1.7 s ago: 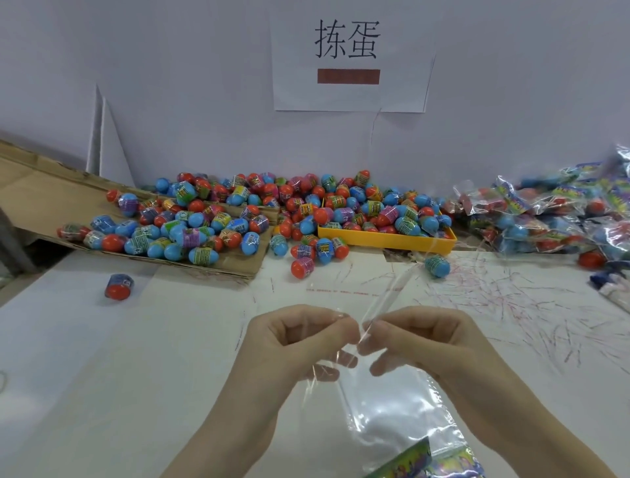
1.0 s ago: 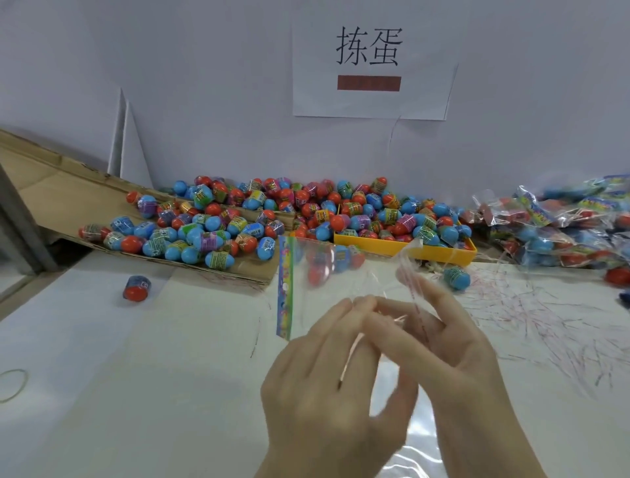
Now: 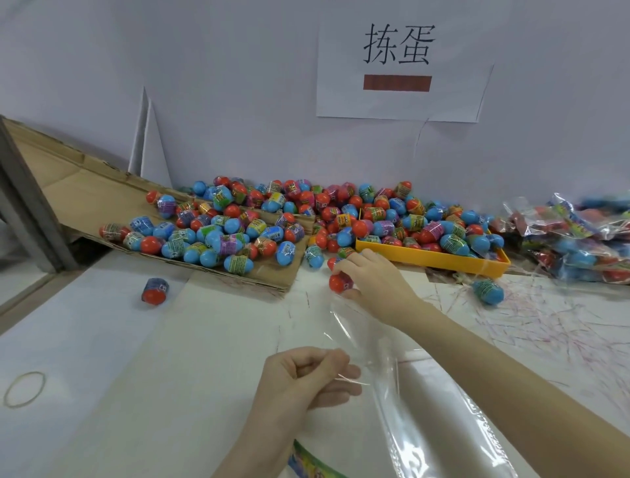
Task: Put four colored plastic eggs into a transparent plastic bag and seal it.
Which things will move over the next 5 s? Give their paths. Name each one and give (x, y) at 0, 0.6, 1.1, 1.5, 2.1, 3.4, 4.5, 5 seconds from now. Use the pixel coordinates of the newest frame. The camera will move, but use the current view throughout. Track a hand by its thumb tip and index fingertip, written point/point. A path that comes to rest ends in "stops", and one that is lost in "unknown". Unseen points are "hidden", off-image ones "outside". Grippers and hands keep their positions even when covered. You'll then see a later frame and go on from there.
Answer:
clear plastic bag with colorful header: (340, 394) (356, 413) (385, 438) (421, 436) (411, 435) (405, 444) (379, 409) (377, 404)
red egg with pink label: (342, 282) (459, 282) (592, 331) (558, 376) (498, 343) (421, 384) (356, 428) (360, 425)
left hand: (349, 357)/(357, 372) (369, 358)/(383, 359) (458, 434)/(410, 378) (486, 412)/(488, 353) (476, 413)/(453, 370) (437, 406)/(446, 364) (395, 425)/(393, 383) (389, 403)/(376, 358)
right hand: (337, 283)/(328, 258) (458, 290)/(432, 263) (609, 362)/(587, 310) (556, 417)/(479, 351) (477, 395)/(457, 307) (421, 430)/(405, 350) (392, 243)/(394, 232) (361, 259)/(369, 240)

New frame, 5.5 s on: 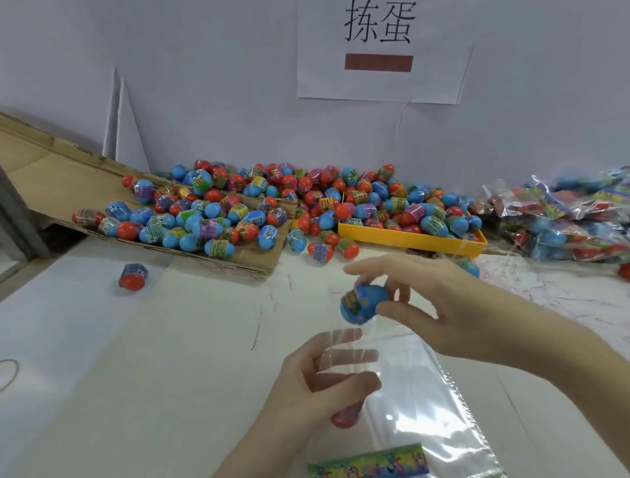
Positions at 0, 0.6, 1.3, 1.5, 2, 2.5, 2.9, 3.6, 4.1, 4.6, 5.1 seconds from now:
clear plastic bag with colorful header: (364, 389) (359, 392) (359, 385) (361, 381) (359, 375) (364, 385) (362, 389) (347, 379) (348, 383) stops
red egg with pink label: (346, 407) (345, 408) (339, 410) (343, 405) (338, 396) (344, 400) (343, 420) (328, 414) stops
blue egg with printed label: (363, 304) (379, 361) (381, 401) (380, 398) (374, 389) (383, 400) (382, 406) (359, 400) (359, 396) (364, 404) (362, 410)
red egg with green label: (348, 248) (348, 248) (348, 248) (346, 248) (377, 237) (354, 334) (344, 371) (320, 360) stops
red egg with blue label: (320, 251) (320, 251) (320, 251) (320, 251) (320, 251) (320, 251) (320, 251) (329, 256) (344, 304) (349, 304) (363, 359)
left hand: (381, 398)/(368, 337) (381, 400)/(379, 342) (377, 421)/(365, 338) (387, 425)/(362, 329) (387, 407)/(368, 346) (395, 426)/(372, 363) (391, 384)/(381, 367) (370, 388)/(373, 356) (365, 384)/(362, 339) (388, 388)/(369, 337) (382, 386)/(370, 348)
right hand: (365, 301)/(335, 273) (376, 399)/(339, 350) (359, 221)/(353, 226) (341, 236)/(350, 225) (367, 223)/(360, 217) (339, 338)/(322, 304) (319, 347)/(326, 333) (316, 257)/(322, 241) (333, 310)/(329, 284) (339, 301)/(323, 282) (347, 331)/(337, 333)

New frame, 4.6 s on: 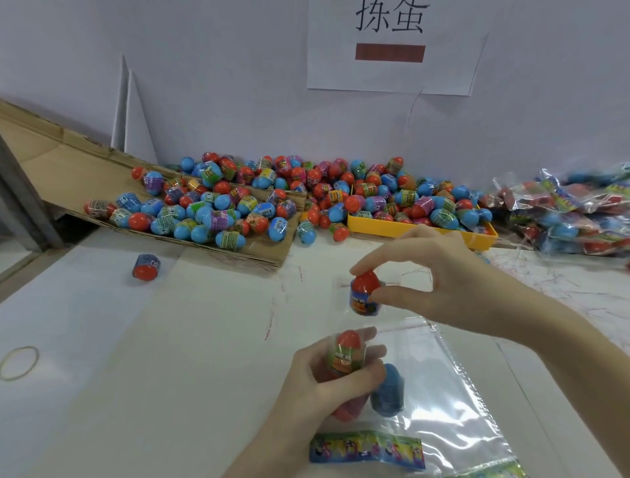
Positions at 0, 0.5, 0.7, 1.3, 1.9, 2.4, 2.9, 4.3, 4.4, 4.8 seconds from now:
clear plastic bag with colorful header: (371, 375) (367, 375) (370, 379) (374, 386) (370, 394) (371, 393) (370, 396) (368, 390) stops
red egg with pink label: (348, 402) (345, 401) (349, 408) (357, 407) (351, 411) (351, 413) (350, 417) (358, 414) stops
blue egg with printed label: (387, 390) (385, 395) (389, 401) (397, 407) (392, 411) (392, 411) (392, 414) (393, 397) (394, 399) (396, 400)
red egg with green label: (346, 355) (343, 352) (349, 361) (357, 368) (353, 375) (353, 377) (352, 381) (345, 376) stops
red egg with blue label: (365, 294) (378, 348) (384, 353) (387, 359) (380, 366) (381, 364) (379, 366) (368, 357) stops
left hand: (406, 376)/(385, 326) (400, 374)/(386, 337) (395, 381)/(389, 334) (352, 308)/(371, 311) (349, 310)/(378, 315) (349, 315)/(375, 316) (352, 313)/(380, 314) (321, 320)/(340, 308) stops
right hand: (356, 291)/(342, 271) (368, 319)/(354, 322) (386, 294)/(389, 252) (375, 287)/(379, 262) (357, 291)/(374, 305) (355, 286)/(364, 299) (353, 296)/(363, 301) (542, 256)/(538, 260) (533, 224)/(511, 232) (524, 208)/(498, 204)

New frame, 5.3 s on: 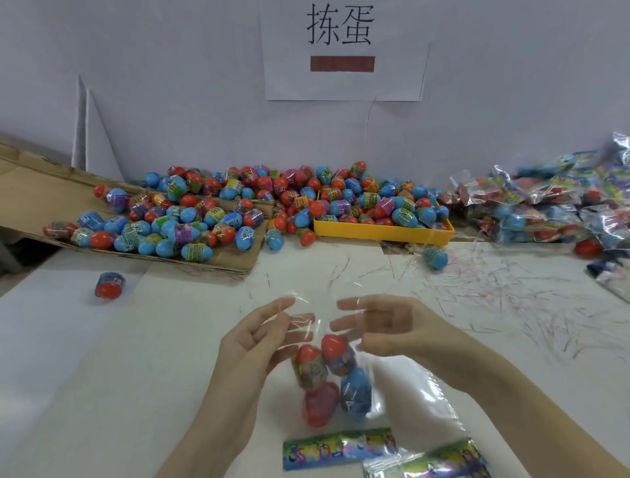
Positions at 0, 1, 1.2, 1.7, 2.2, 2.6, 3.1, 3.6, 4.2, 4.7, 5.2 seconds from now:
clear plastic bag with colorful header: (333, 379) (333, 388) (337, 392) (337, 403) (337, 416) (341, 419) (342, 424) (326, 415) (528, 164) (556, 268) (556, 268)
red egg with pink label: (321, 403) (313, 416) (315, 418) (312, 423) (311, 436) (316, 441) (316, 444) (298, 434) (541, 151) hidden hidden
blue egg with printed label: (356, 392) (351, 404) (353, 405) (351, 410) (350, 419) (354, 422) (353, 430) (340, 430) (508, 160) hidden hidden
red egg with green label: (309, 367) (302, 376) (303, 377) (303, 380) (299, 391) (301, 396) (303, 398) (293, 386) (560, 180) hidden hidden
red egg with blue label: (338, 355) (332, 363) (333, 364) (333, 369) (330, 377) (330, 381) (333, 389) (327, 374) (529, 183) hidden hidden
clear plastic bag with colorful header: (404, 399) (404, 399) (404, 399) (404, 399) (404, 399) (404, 399) (404, 399) (404, 399) (404, 399) (390, 401) (376, 366)
left hand: (288, 313)/(298, 296) (282, 350)/(298, 338) (287, 360)/(299, 346) (285, 362)/(292, 343) (270, 382)/(279, 377) (291, 397)/(286, 378) (287, 401)/(287, 379) (283, 391)/(287, 344) (316, 347)/(326, 359) (359, 398)/(345, 381) (351, 298)/(369, 340)
right hand: (350, 348)/(336, 305) (357, 348)/(348, 339) (355, 345)/(349, 340) (365, 351)/(353, 341) (367, 359)/(355, 362) (362, 367)/(360, 376) (307, 356)/(290, 316) (304, 408)/(299, 371) (491, 210)/(477, 218) (371, 402)/(370, 394) (383, 350)/(374, 347)

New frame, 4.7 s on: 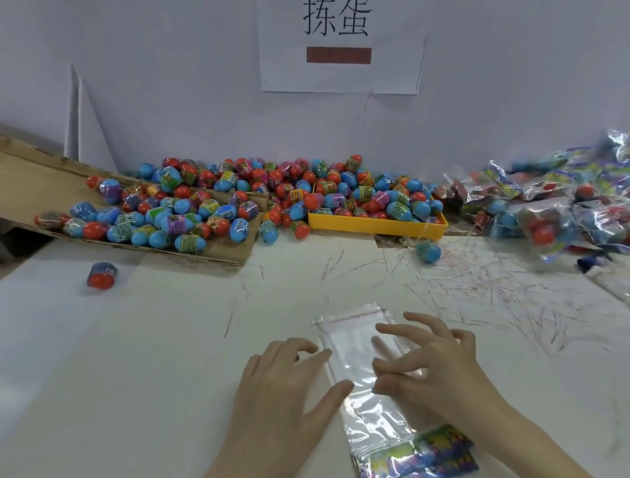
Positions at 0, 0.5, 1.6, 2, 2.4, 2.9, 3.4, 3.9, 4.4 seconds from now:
clear plastic bag with colorful header: (379, 389) (362, 353) (331, 342) (317, 336) (312, 292) (298, 293) (300, 293) (302, 290) (298, 294)
blue egg with green label: hidden hidden hidden hidden hidden (398, 184) (315, 231) (334, 185) (331, 231)
left hand: (349, 386)/(335, 370) (340, 287)/(358, 329) unknown
right hand: (361, 391)/(360, 383) (370, 337)/(363, 335) unknown

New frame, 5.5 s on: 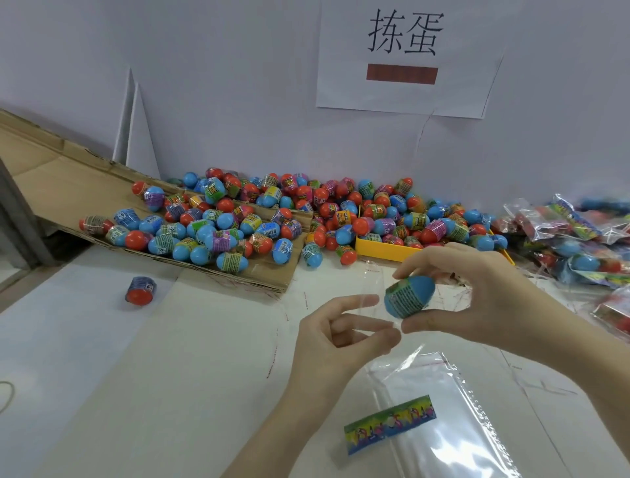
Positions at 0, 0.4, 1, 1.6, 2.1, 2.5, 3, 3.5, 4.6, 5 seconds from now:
clear plastic bag with colorful header: (379, 360) (405, 382) (426, 382) (416, 383) (423, 385) (396, 359) (391, 353) (396, 367) (397, 374) (396, 376)
blue egg with green label: (409, 296) (413, 303) (394, 328) (392, 331) (399, 365) (365, 342) (362, 327) (377, 346) (372, 345) (373, 350)
red egg with magenta label: (434, 232) (434, 232) (434, 232) (434, 232) (434, 232) (430, 232) (439, 201) (397, 280) (413, 306) (410, 322)
left hand: (398, 334)/(383, 296) (412, 345)/(407, 314) (393, 311)/(411, 298) (408, 357)/(391, 294) (422, 349)/(419, 337) (380, 316)/(398, 316) (401, 337)/(388, 297) (412, 365)/(401, 315) (414, 353)/(405, 312) (411, 347)/(407, 315)
right hand: (410, 335)/(393, 282) (419, 340)/(392, 291) (388, 354)/(378, 316) (395, 355)/(386, 323) (386, 331)/(367, 315) (442, 232)/(419, 210) (414, 207)/(429, 185) (385, 298)/(361, 259) (408, 307)/(377, 290) (405, 342)/(380, 316)

